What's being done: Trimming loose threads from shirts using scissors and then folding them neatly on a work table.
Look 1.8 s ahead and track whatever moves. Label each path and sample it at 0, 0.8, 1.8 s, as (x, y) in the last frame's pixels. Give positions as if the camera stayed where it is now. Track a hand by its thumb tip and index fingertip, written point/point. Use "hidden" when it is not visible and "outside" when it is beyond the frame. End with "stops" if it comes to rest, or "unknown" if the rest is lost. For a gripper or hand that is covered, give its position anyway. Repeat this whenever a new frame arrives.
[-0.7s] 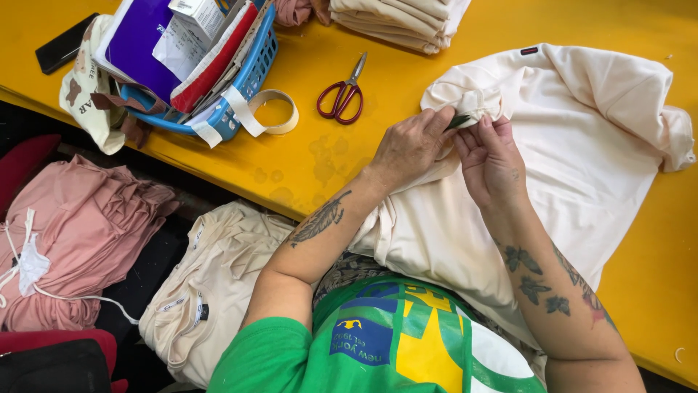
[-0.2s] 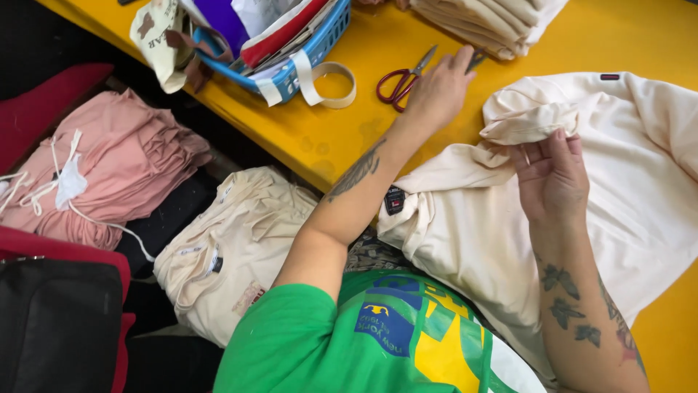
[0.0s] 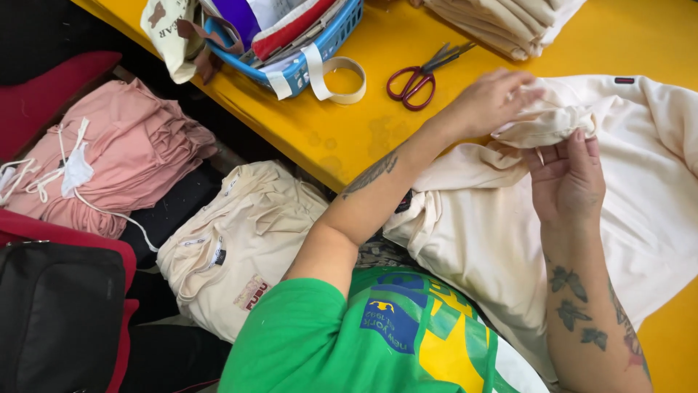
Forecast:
cream shirt: (600, 213) (595, 216) (577, 214)
left hand: (542, 94)/(535, 83) (511, 96)/(515, 91) (518, 62)/(509, 70)
right hand: (578, 130)/(574, 113) (560, 130)/(558, 122) (625, 133)/(617, 123)

